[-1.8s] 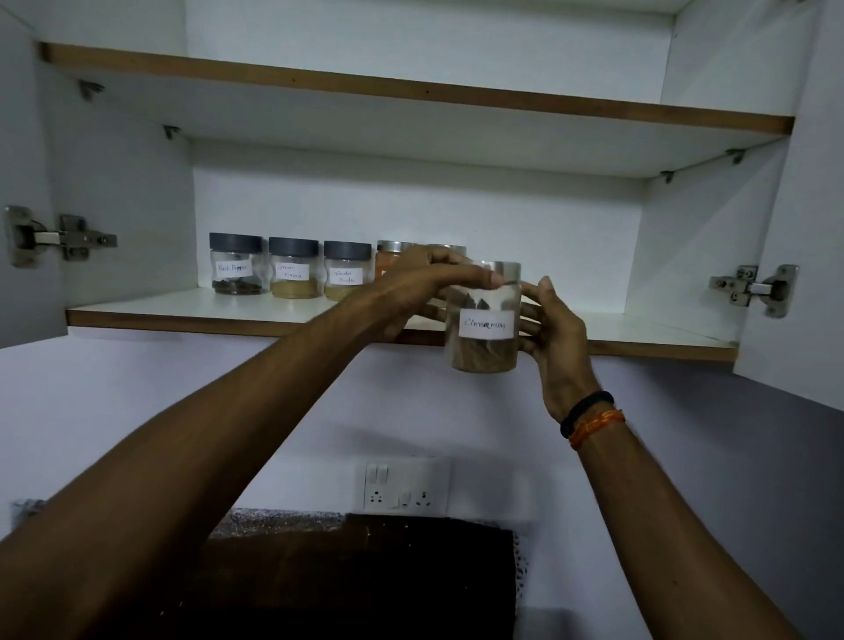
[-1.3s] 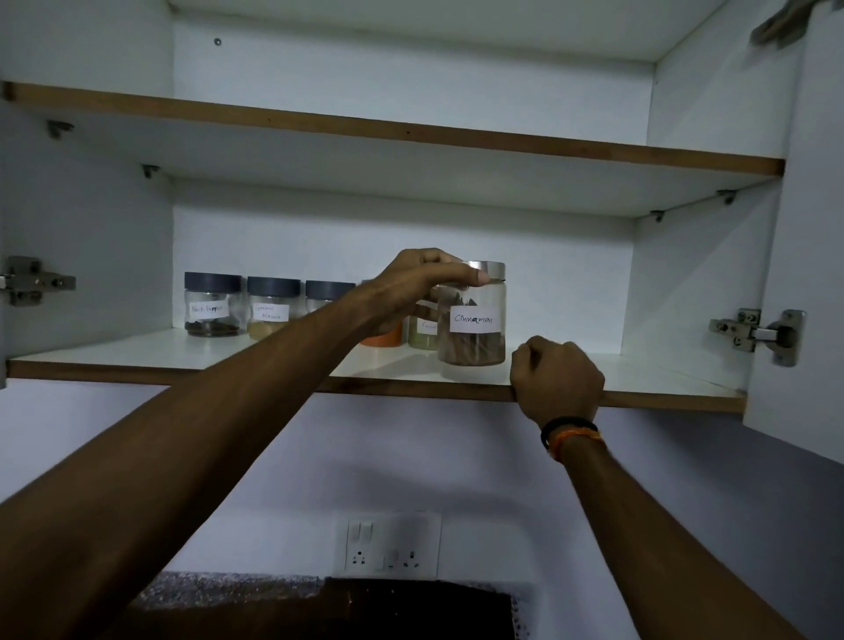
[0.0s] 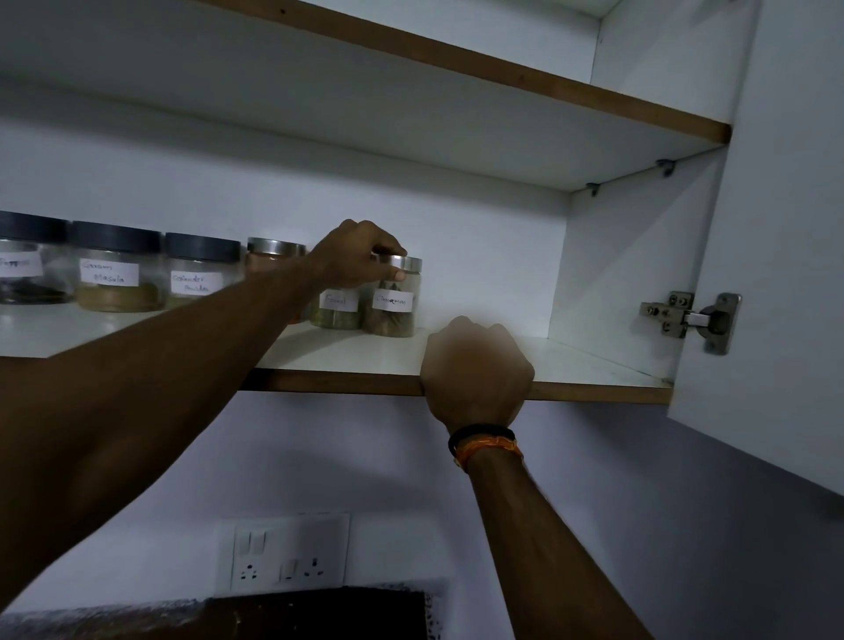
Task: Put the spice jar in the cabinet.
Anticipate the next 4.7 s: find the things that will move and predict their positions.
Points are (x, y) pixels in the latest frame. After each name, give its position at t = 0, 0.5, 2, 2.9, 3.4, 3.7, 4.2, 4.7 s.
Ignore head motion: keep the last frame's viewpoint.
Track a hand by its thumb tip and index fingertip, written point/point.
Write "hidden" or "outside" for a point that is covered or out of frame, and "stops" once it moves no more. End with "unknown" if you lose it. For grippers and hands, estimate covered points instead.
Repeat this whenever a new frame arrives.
left hand: (401, 272)/(399, 255) (400, 272)/(398, 260) (389, 383)/(389, 312) outside outside outside outside outside
right hand: (449, 328)/(447, 352) (448, 328)/(447, 352) (422, 406)/(433, 371) outside outside outside outside outside

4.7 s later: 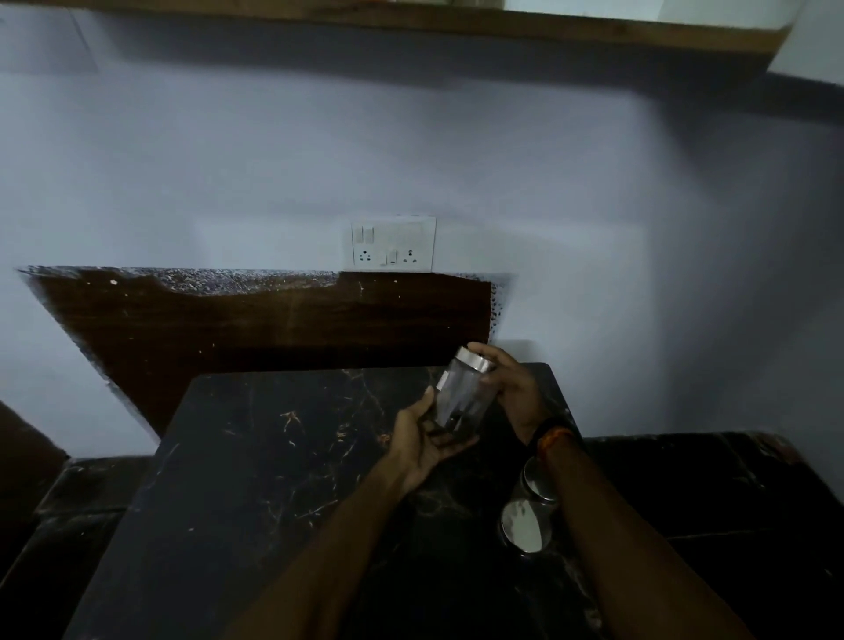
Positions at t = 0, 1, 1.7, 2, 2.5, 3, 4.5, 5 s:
steel-lidded jar labelled Black Pepper: (460, 392) (487, 307) (582, 51) outside outside outside outside outside
left hand: (435, 391)/(455, 395) (475, 336)/(464, 293) (559, 108)/(544, 27) (603, 8)/outside outside outside outside outside
right hand: (480, 378)/(470, 352) (514, 268)/(499, 258) outside outside outside outside outside/(646, 21) outside/(645, 21)

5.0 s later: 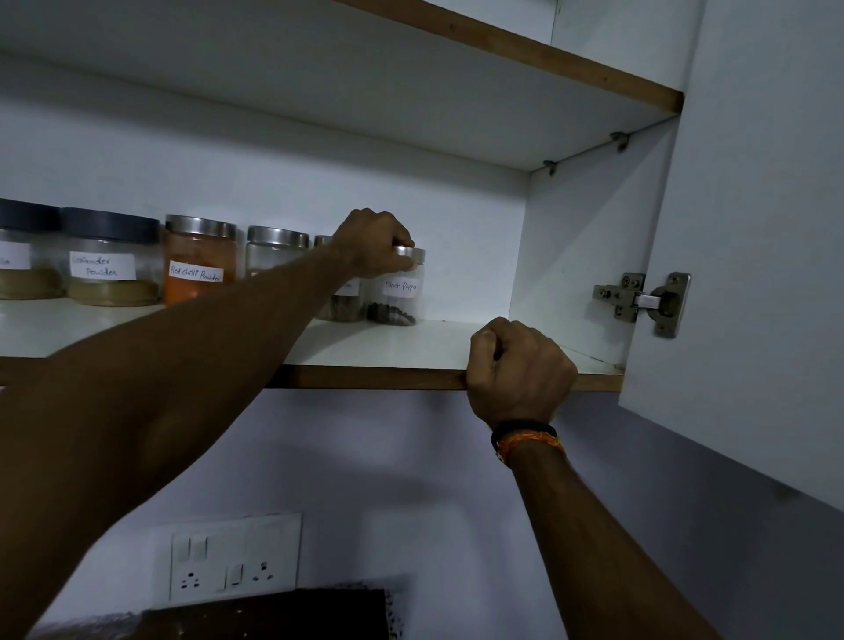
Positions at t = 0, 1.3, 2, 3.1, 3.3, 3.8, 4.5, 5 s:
steel-lidded jar labelled Black Pepper: (397, 286) (377, 294) stops
left hand: (410, 259)/(404, 252) (432, 404)/(429, 339) outside outside outside outside outside outside
right hand: (494, 330)/(488, 358) (449, 427)/(466, 365) outside outside outside outside outside outside

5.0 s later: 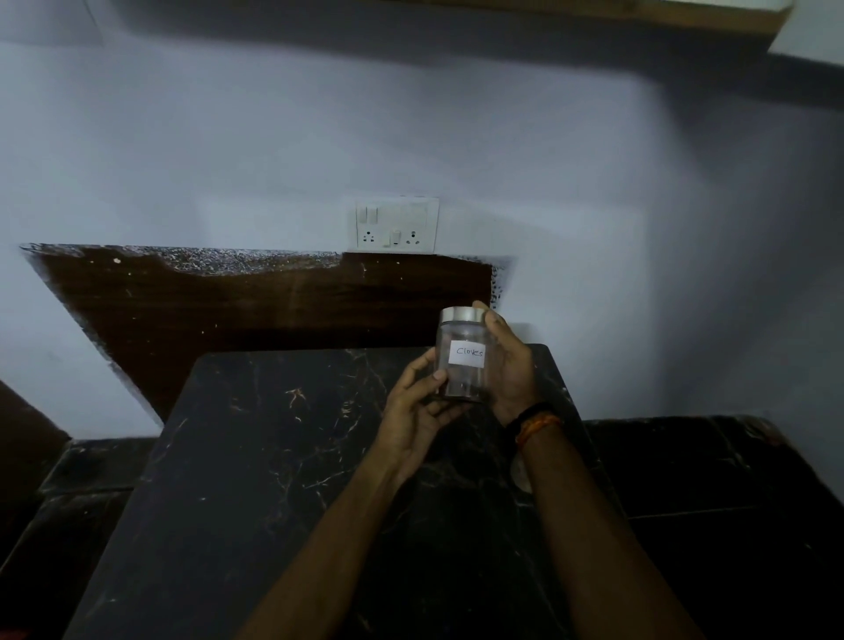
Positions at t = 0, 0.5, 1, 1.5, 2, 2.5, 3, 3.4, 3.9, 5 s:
steel-lidded jar labelled Cloves: (463, 354) (494, 265) (588, 63) outside outside outside outside outside outside outside
left hand: (446, 374)/(445, 351) (472, 292)/(470, 266) (543, 113)/(540, 83) outside outside outside outside outside outside outside
right hand: (485, 317)/(475, 308) (520, 227)/(502, 220) outside/(595, 6) outside outside outside outside/(675, 11) outside/(682, 10) stops

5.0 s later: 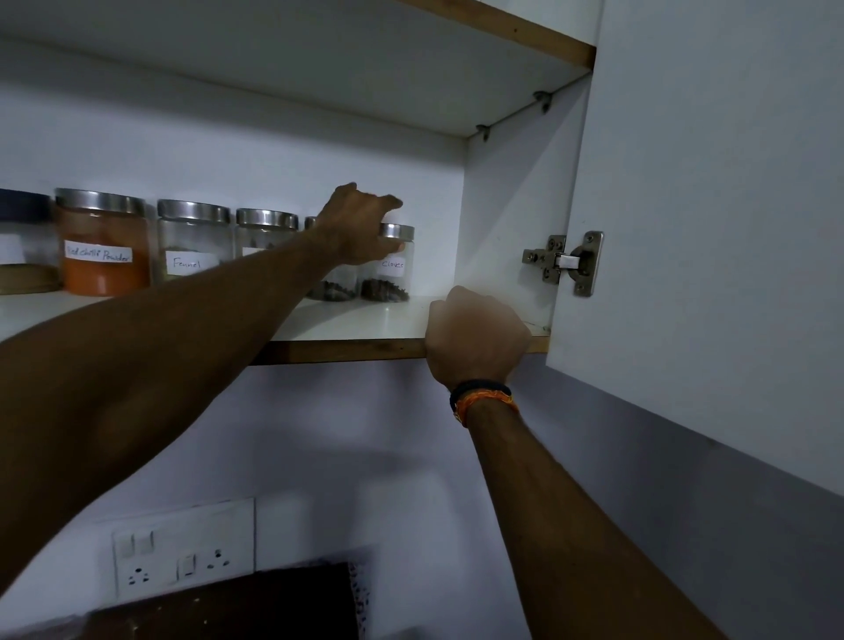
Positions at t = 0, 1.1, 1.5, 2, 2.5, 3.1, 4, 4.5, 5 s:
left hand: (401, 241)/(393, 201) (366, 502)/(387, 430) outside outside outside outside outside outside outside
right hand: (450, 300)/(450, 330) (415, 495)/(422, 425) outside outside outside outside outside outside outside

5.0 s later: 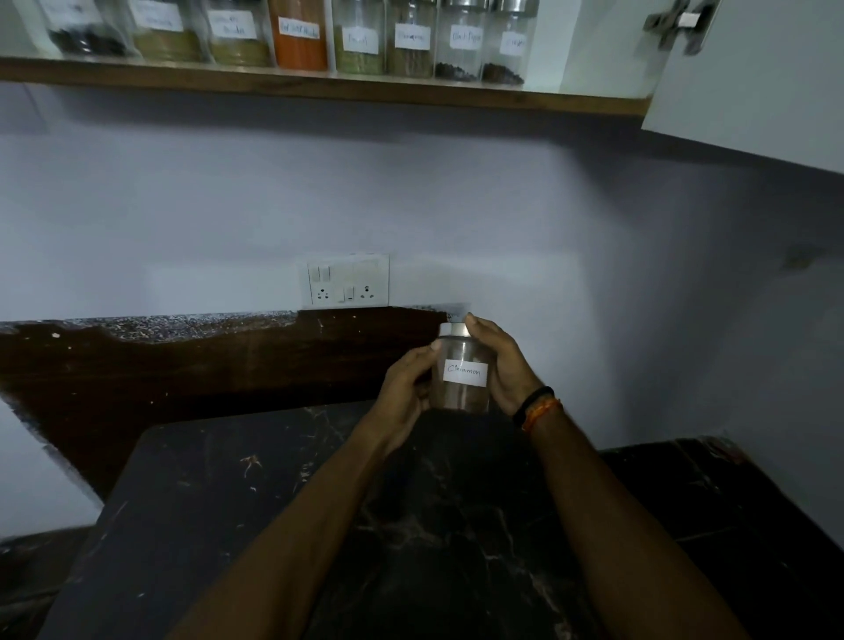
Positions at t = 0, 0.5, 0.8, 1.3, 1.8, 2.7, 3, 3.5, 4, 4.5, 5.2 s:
steel-lidded jar labelled Cinnamon: (462, 368) (475, 328) (490, 279) (512, 101) (530, 6) (550, 44) (557, 44) (558, 47) (557, 48) (556, 49) (558, 41)
left hand: (439, 347)/(452, 348) (483, 293)/(480, 302) (500, 241)/(499, 244) (524, 61)/(521, 69) outside (561, 10)/outside (570, 11)/outside (576, 16)/outside (573, 23)/(569, 3) (570, 23)/(563, 11) (558, 21)/outside
right hand: (466, 322)/(455, 326) (485, 278)/(476, 273) (524, 216)/(497, 214) (569, 134)/(556, 132) (577, 70)/(569, 68) (587, 76)/(583, 99) stops

